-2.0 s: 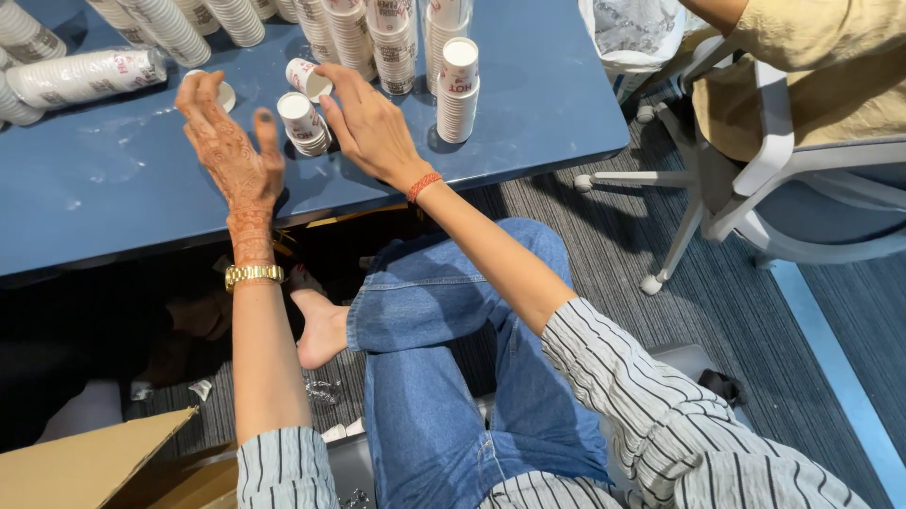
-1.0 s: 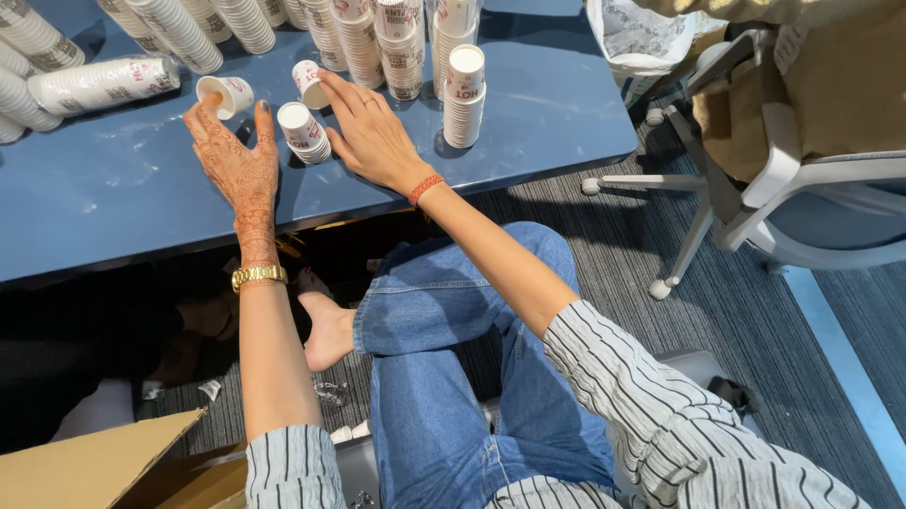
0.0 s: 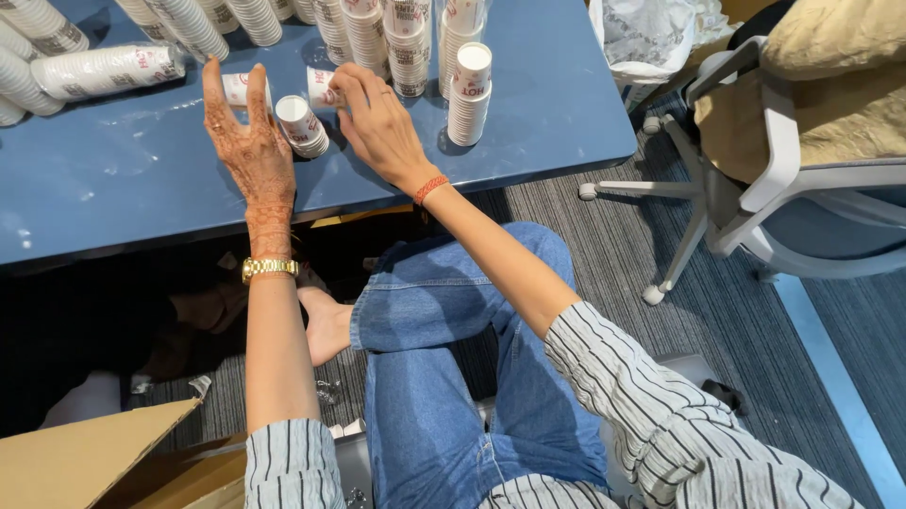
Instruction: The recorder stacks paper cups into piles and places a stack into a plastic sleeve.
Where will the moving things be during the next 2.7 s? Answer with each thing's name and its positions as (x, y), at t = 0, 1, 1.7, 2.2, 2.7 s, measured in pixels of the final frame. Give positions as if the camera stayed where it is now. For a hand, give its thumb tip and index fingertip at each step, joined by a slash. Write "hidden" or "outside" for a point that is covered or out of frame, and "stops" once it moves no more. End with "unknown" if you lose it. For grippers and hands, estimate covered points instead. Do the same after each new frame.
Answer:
white printed paper cup: (243, 89) (294, 113) hidden hidden hidden
white printed paper cup: (324, 88) (318, 88) (305, 94) (298, 105) (298, 105)
left hand: (268, 118)/(259, 72) (331, 131)/(257, 74) (335, 135)/(256, 70) (318, 126)/(259, 76) (322, 118)/(249, 78)
right hand: (344, 116)/(338, 80) (344, 101)/(333, 70) (326, 113)/(330, 66) (326, 111)/(322, 71) (333, 104)/(334, 64)

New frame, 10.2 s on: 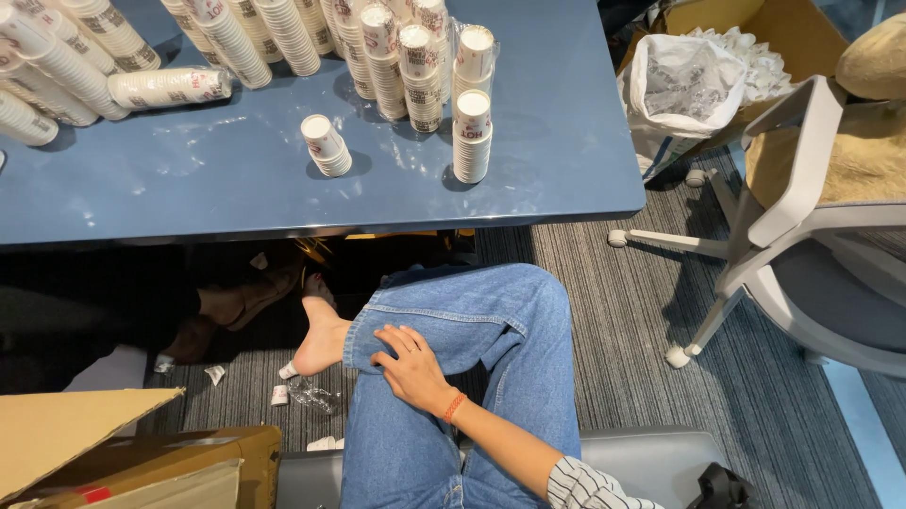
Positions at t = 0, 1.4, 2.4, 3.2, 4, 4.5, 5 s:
white printed paper cup: hidden hidden (180, 125) (198, 117) (198, 124) (207, 129) (206, 136)
white printed paper cup: hidden hidden (376, 132) (376, 132) (388, 144) (377, 144) (368, 149)
right hand: (385, 370)/(376, 361) (387, 370)/(377, 363) (389, 378)/(377, 367) (386, 236)/(379, 220) (385, 158)/(395, 132) (382, 150)/(397, 126) (375, 153)/(390, 129)

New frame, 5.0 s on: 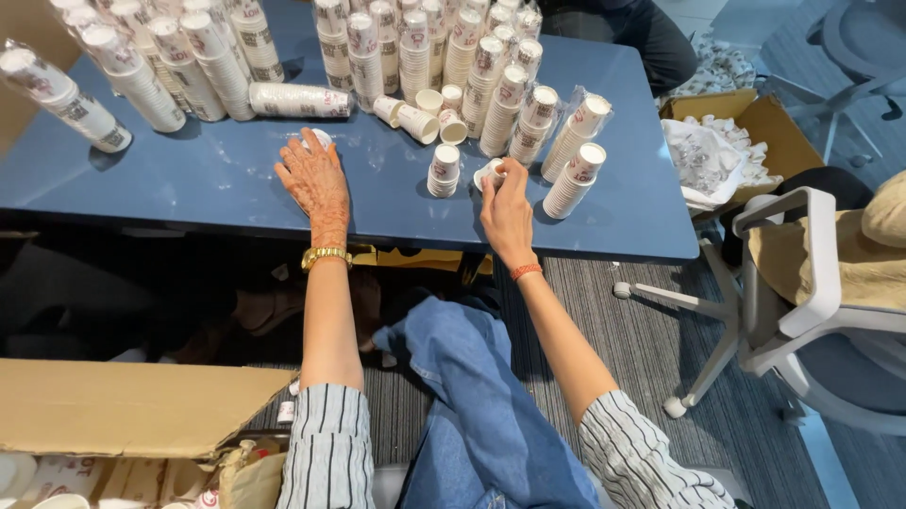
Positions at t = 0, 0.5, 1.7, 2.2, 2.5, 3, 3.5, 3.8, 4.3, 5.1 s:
white printed paper cup: (316, 141) (324, 143) hidden (334, 155) (335, 151) (441, 133) (443, 144) (382, 143) stops
white printed paper cup: (490, 175) (491, 181) (490, 157) (440, 139) (432, 147) hidden hidden hidden hidden hidden
white printed paper cup: (418, 123) (418, 123) (418, 123) (418, 123) (418, 123) (418, 123) (418, 123) (418, 123) (388, 101) (397, 131)
left hand: (332, 146)/(302, 130) (335, 147)/(297, 139) (344, 152)/(327, 149) (350, 160)/(318, 144) (350, 156)/(318, 142) (446, 142)/(424, 125) (413, 143)/(400, 135) (406, 142)/(405, 147) (396, 142)/(396, 147) (431, 144)/(400, 145)
right hand: (486, 179)/(504, 161) (485, 188)/(503, 169) (498, 157)/(501, 150) (434, 145)/(445, 131) (425, 165)/(447, 125) (426, 171)/(443, 133) (428, 179)/(443, 139) (451, 133)/(449, 120) (381, 117)/(402, 86) (391, 144)/(403, 125)

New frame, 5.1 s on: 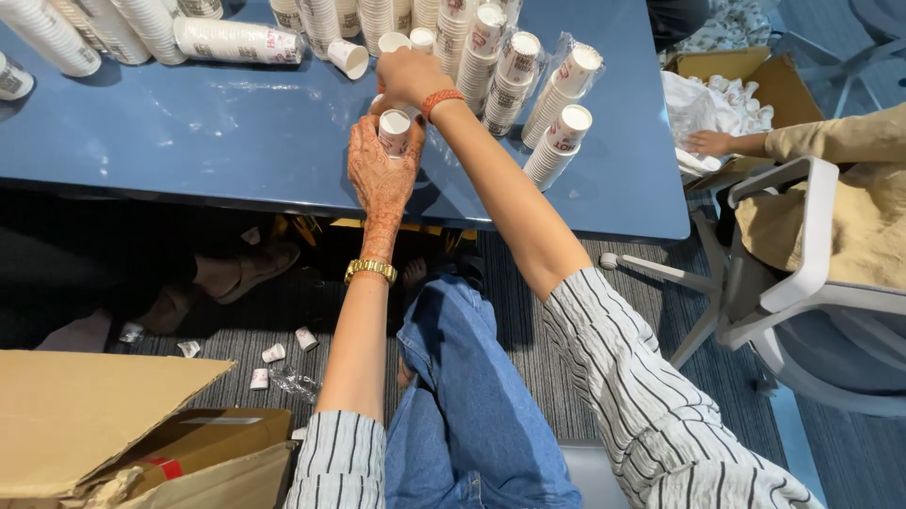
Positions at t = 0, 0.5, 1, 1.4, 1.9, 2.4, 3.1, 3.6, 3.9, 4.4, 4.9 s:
white printed paper cup: (382, 102) (399, 45) (430, 43) (437, 140) (442, 141) stops
white printed paper cup: hidden hidden (367, 98) (367, 98) (368, 72) (417, 53) (429, 132) (453, 176) (456, 175) (461, 170) (469, 156)
white printed paper cup: hidden hidden hidden hidden (367, 86) (390, 57) (412, 157) stops
white printed paper cup: hidden hidden hidden hidden (366, 97) (377, 97) (282, 76) (282, 76) (294, 79) (271, 80) (297, 116)
left hand: (422, 122)/(385, 121) (383, 120)/(334, 107) (384, 124)/(345, 108) (391, 125)/(336, 104) (375, 131)/(330, 110) (367, 129)/(330, 113) (320, 135)/(311, 124) (267, 85)/(254, 76) (283, 91)/(281, 91) (266, 86)/(265, 95) (285, 104)/(267, 108)
right hand: (375, 115)/(389, 92) (417, 6)/(428, 16) (450, 37)/(458, 18) (434, 146)/(449, 115) (368, 124)/(347, 81) (399, 64)/(419, 23) (416, 141)/(428, 98) (442, 189)/(466, 157) (444, 185)/(470, 158) (452, 181)/(479, 154) (464, 163)/(488, 147)

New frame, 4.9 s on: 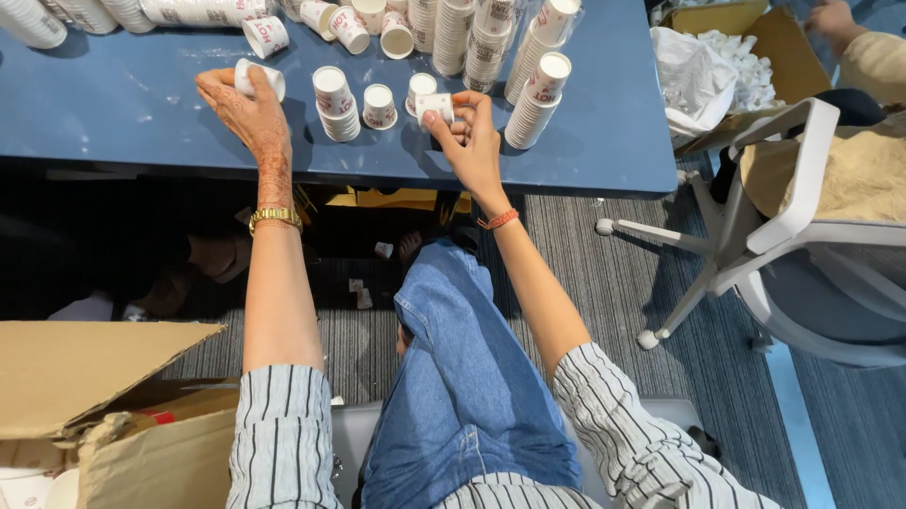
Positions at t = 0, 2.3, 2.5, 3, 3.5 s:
white printed paper cup: (435, 109) (396, 107) (397, 106) (400, 113) (421, 90)
white printed paper cup: (260, 81) hidden (341, 84) (362, 103) (362, 102)
right hand: (430, 116)/(454, 99) (385, 127)/(395, 97) (386, 130)/(396, 97) (389, 132)/(401, 104) (412, 109)/(437, 95)

